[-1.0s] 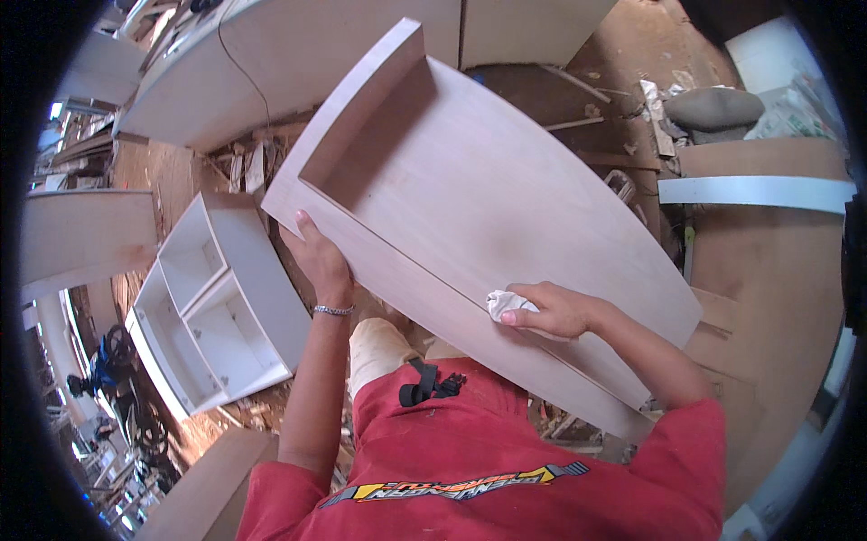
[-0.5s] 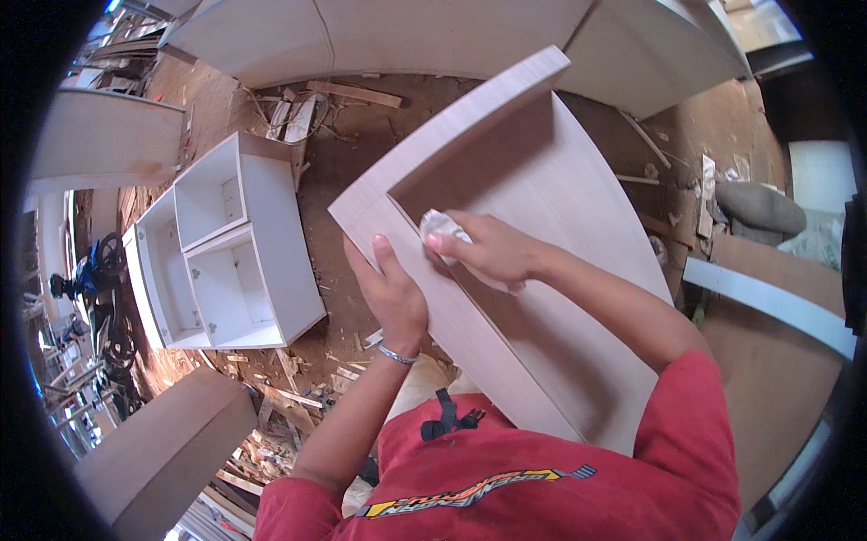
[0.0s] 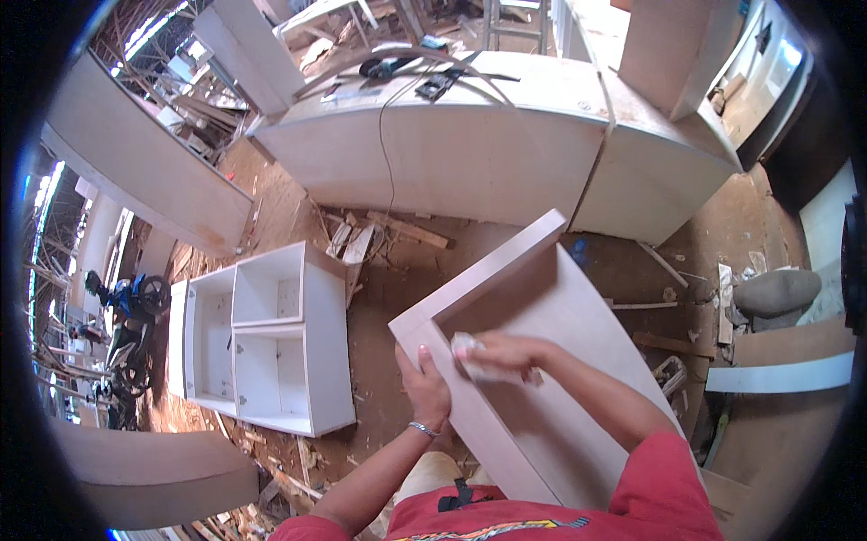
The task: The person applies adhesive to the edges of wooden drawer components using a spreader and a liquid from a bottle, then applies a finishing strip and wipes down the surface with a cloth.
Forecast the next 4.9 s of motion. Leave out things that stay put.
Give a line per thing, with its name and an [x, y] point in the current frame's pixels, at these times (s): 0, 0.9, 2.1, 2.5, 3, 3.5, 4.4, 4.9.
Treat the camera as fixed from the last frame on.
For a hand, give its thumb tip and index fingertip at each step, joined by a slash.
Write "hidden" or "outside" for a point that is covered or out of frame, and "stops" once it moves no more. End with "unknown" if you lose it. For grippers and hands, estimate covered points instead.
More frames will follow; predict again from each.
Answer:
white wiping cloth: [469, 350] [578, 489] outside outside outside outside outside outside
left hand: [421, 349]/[402, 338] [510, 428]/[512, 401] [522, 456]/[523, 439] outside outside outside outside outside
right hand: [461, 355]/[469, 363] [571, 503]/[568, 490] outside outside outside outside outside outside

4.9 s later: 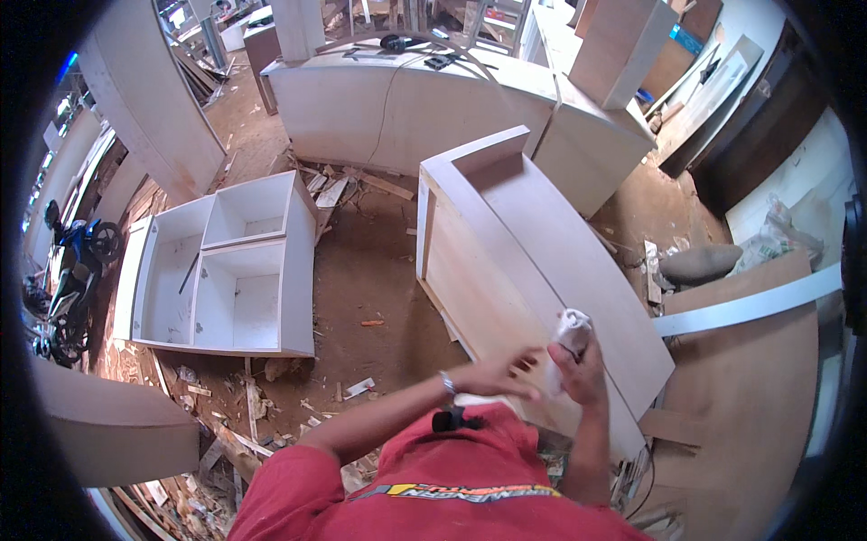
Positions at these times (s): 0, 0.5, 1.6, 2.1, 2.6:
white wiping cloth: [572, 335] [356, 179] [368, 68] hidden hidden
left hand: [535, 397]/[540, 351] [354, 166]/[362, 168] [368, 62]/[358, 63] [468, 165]/[479, 165] [577, 365]/[593, 368]
right hand: [550, 346]/[564, 317] [363, 167]/[368, 166] [342, 248]/[335, 256] [308, 309]/[310, 312] [394, 398]/[390, 396]

